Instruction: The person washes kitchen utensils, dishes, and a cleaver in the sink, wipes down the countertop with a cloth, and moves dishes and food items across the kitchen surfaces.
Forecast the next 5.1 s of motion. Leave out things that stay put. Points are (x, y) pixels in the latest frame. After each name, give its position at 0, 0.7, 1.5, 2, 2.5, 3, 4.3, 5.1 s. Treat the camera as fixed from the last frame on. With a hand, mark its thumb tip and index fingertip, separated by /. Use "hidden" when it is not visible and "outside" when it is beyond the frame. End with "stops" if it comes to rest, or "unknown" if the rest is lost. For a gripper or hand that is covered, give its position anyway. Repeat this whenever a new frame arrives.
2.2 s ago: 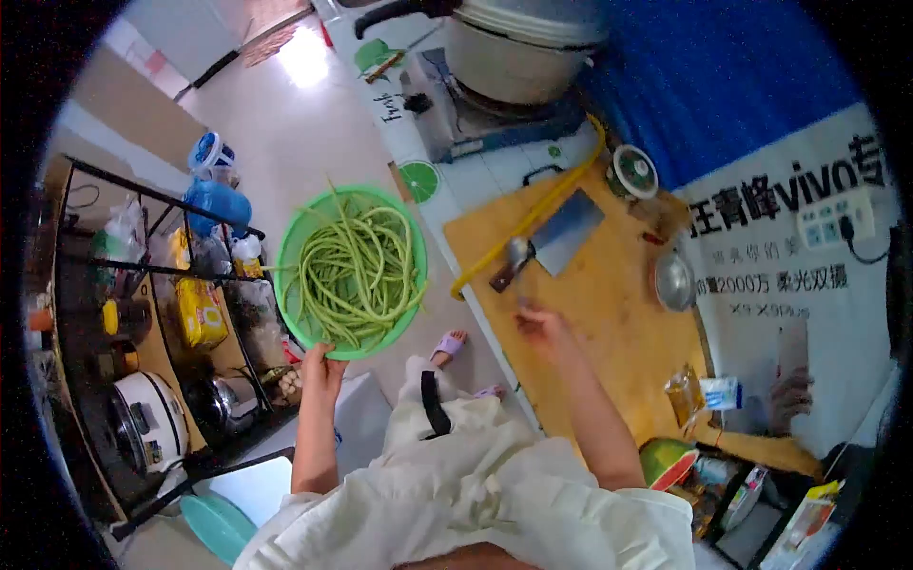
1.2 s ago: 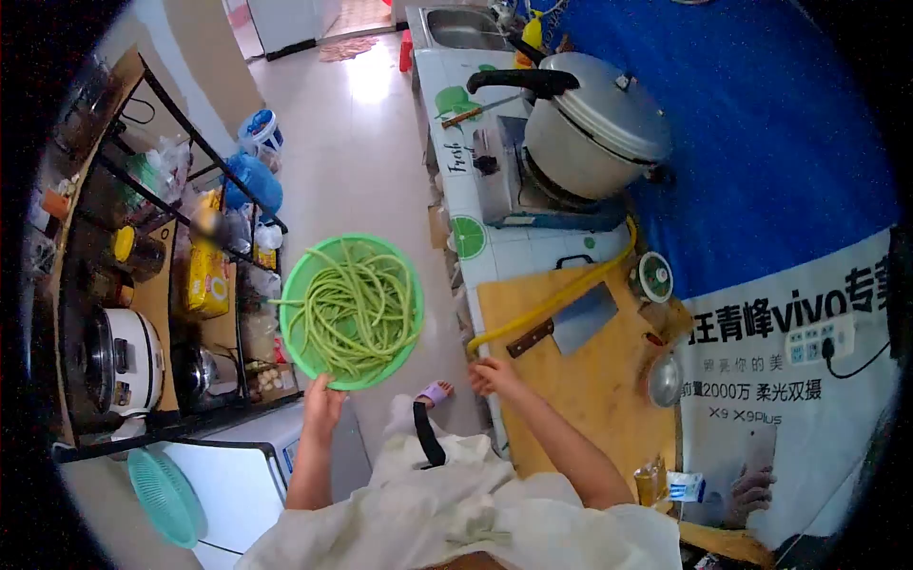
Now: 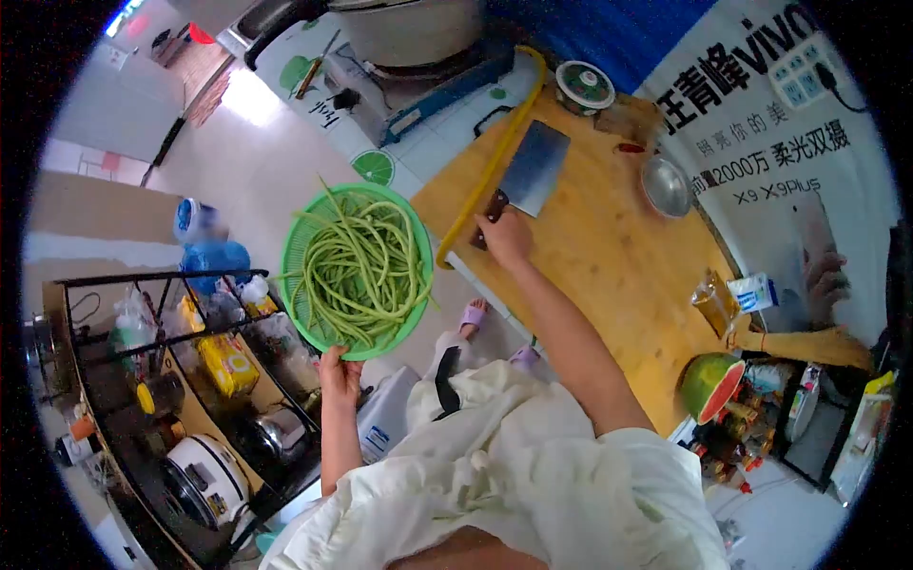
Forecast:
green colander of long beans: (355, 271) (468, 217) (564, 236) stops
cleaver with dark wooden handle: (531, 172) (600, 215) (722, 354) (730, 318) (583, 256) (262, 209) (184, 57) (231, 6)
left hand: (343, 348)/(342, 333) (405, 276)/(406, 263) (504, 265)/(506, 254) (570, 323)/(564, 325) (573, 380)/(561, 356) (275, 297)/(282, 299) (177, 81)/(179, 86) (219, 25)/(218, 29)
right hand: (482, 218)/(505, 220) (594, 294)/(606, 287) (682, 403)/(670, 404) (698, 371)/(680, 368) (561, 340)/(536, 330) (353, 241)/(344, 257) (233, 52)/(233, 56) outside

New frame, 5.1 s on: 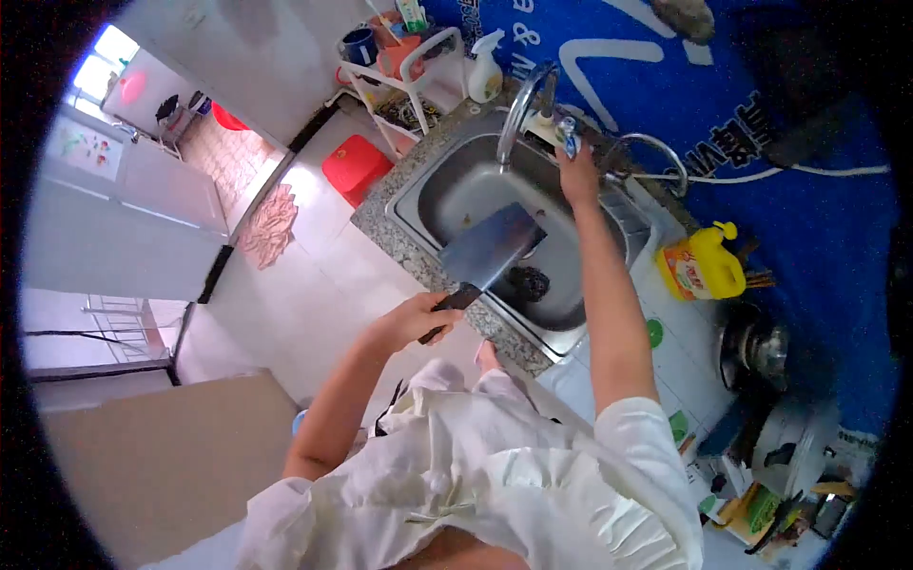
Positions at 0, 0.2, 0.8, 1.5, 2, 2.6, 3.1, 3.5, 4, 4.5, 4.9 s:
cleaver with dark wooden handle: (488, 252) (492, 223) (508, 197) (526, 207) (526, 200) (508, 217) (517, 198) (542, 224) (514, 229) (528, 227) (508, 219)
steel wool scrubber: (529, 284) (529, 284) (529, 284) (498, 212) (480, 198) (573, 222) (529, 194) (498, 196) (536, 207) (509, 202) (547, 208)
left hand: (460, 314)/(454, 321) (465, 284)/(454, 296) (463, 243)/(460, 246) (477, 247)/(470, 249) (477, 240)/(468, 241) (450, 253)/(452, 238) (471, 229)/(460, 214) (478, 245)/(471, 225) (476, 253)/(468, 234) (474, 246)/(465, 230) (464, 246)/(458, 224)
right hand: (562, 147)/(575, 142) (562, 146)/(578, 143) (579, 200)/(585, 197) (502, 216)/(505, 203) (483, 202)/(489, 193) (575, 226)/(588, 219) (516, 201)/(523, 194) (501, 203)/(506, 199) (544, 212)/(546, 207) (514, 210)/(517, 200) (557, 214)/(558, 209)

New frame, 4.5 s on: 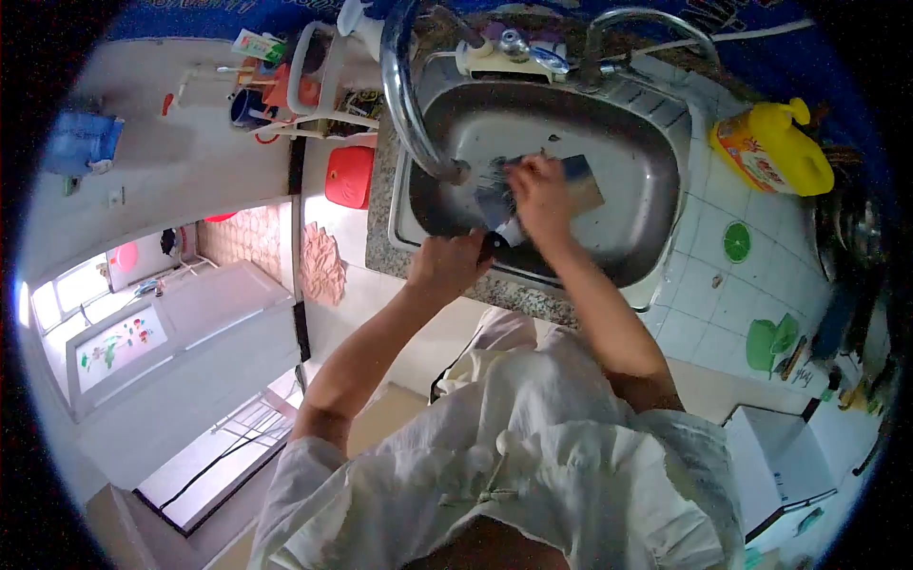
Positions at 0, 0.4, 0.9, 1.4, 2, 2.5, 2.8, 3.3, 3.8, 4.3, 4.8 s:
cleaver with dark wooden handle: (539, 198) (512, 194) (511, 199) (510, 200) (499, 193) (545, 189) (550, 189) (507, 190) (492, 180) (493, 197) (499, 184)
steel wool scrubber: (499, 182) (550, 159) (559, 166) (554, 158) (565, 167) (467, 191) (464, 193) (611, 179) (526, 166) (531, 174) (519, 147)
left hand: (489, 258)/(469, 244) (479, 257)/(460, 236) (471, 263)/(453, 245) (478, 258)/(459, 246) (454, 252)/(444, 239) (476, 254)/(459, 243) (489, 251)/(476, 234) (487, 246)/(482, 255) (475, 258)/(469, 250) (483, 232)/(493, 238) (466, 234)/(472, 246)
right hand: (512, 183)/(509, 169) (566, 155)/(564, 148) (575, 164)/(574, 156) (567, 159)/(566, 149) (581, 175)/(585, 165) (489, 203)/(483, 190) (490, 191)/(487, 181) (626, 178)/(629, 168) (528, 168)/(530, 158) (544, 168)/(545, 158) (523, 155)/(518, 143)

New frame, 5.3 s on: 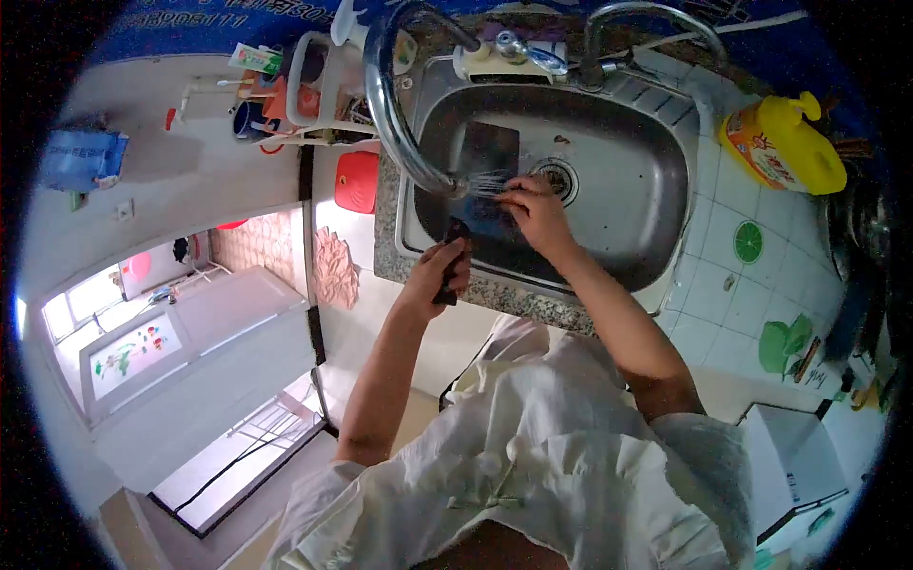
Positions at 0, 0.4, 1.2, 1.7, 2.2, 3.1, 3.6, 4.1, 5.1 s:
cleaver with dark wooden handle: (484, 182) (483, 181) (484, 176) (483, 178) (503, 190) (506, 192) (512, 183) (501, 192) (505, 183)
steel wool scrubber: (501, 202) (510, 198) (519, 199) (554, 207) (568, 191) (527, 218) (491, 208) (495, 225) (513, 222)
left hand: (460, 240)/(462, 249) (456, 243)/(460, 251) (458, 235)/(461, 244) (464, 233)/(461, 243) (476, 251)/(472, 260) (475, 262)/(471, 264) (478, 264)/(470, 271) (477, 259)/(468, 267) (484, 262)/(480, 264)
right hand: (505, 205)/(502, 195) (511, 191)/(507, 180) (516, 193)/(514, 187) (547, 217)/(545, 204) (578, 193)/(579, 185) (540, 215)/(535, 201) (497, 198)/(489, 182) (524, 209)/(517, 194) (528, 218)/(526, 211)

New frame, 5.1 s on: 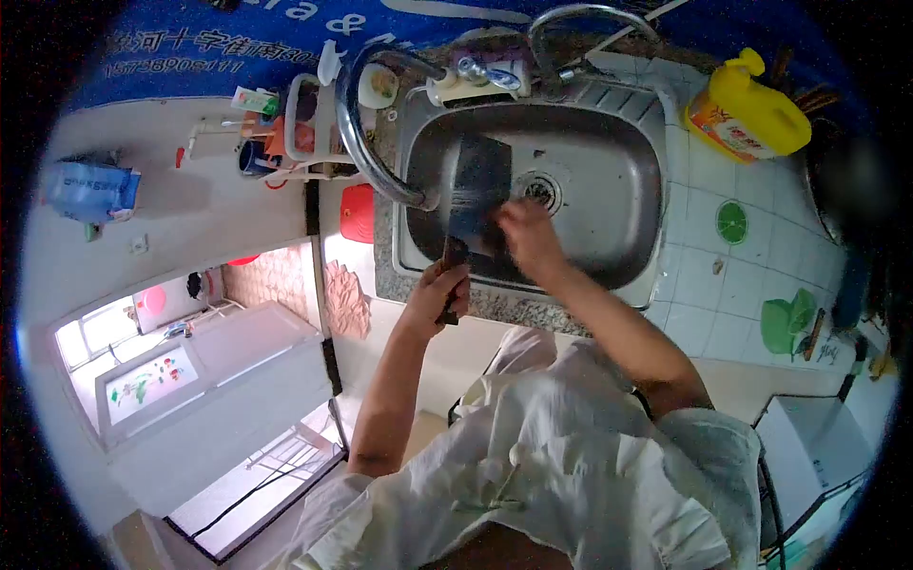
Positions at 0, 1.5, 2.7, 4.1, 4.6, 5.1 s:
cleaver with dark wooden handle: (478, 195) (491, 210) (489, 218) (514, 216) (482, 225) (532, 212)
steel wool scrubber: (492, 231) (503, 164) (587, 186) (588, 235) stops
left hand: (466, 269)/(462, 271) (469, 273)/(469, 279) (452, 290)/(459, 289) (473, 279)/(457, 256) (467, 289)/(454, 268) (498, 327)/(503, 296)
right hand: (506, 226)/(503, 220) (517, 154)/(515, 143) (592, 183)/(593, 175) (530, 113)/(538, 74) (528, 166)/(542, 139) (512, 279)/(514, 271)

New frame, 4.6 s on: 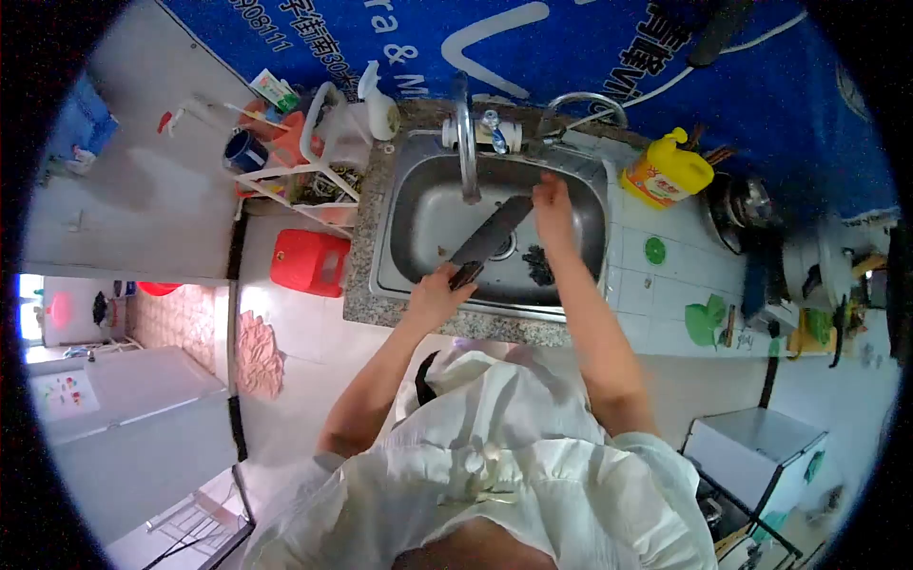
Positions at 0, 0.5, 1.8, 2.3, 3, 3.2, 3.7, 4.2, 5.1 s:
green colander of long beans: (817, 326) (817, 326) (817, 326) (817, 326) (817, 326) (817, 326) (817, 326) (827, 319) (842, 321)
cleaver with dark wooden handle: (489, 235) (545, 218) (607, 248) (826, 409) (831, 450) (833, 439) (845, 366) (837, 331) (830, 314)
left hand: (471, 290)/(456, 274) (511, 313)/(508, 292) (572, 349)/(570, 341) (701, 429)/(702, 423) (792, 423)/(791, 421) (805, 411)/(803, 408) (825, 370)/(825, 367) (824, 352)/(827, 344) (840, 330)/(839, 328)
right hand: (528, 195)/(539, 178) (520, 274)/(521, 268) (598, 293)/(597, 290) (795, 437)/(789, 434) (823, 453)/(822, 454) (827, 441)/(825, 443) (839, 377)/(837, 379) (833, 346)/(832, 345) (829, 335)/(832, 326)

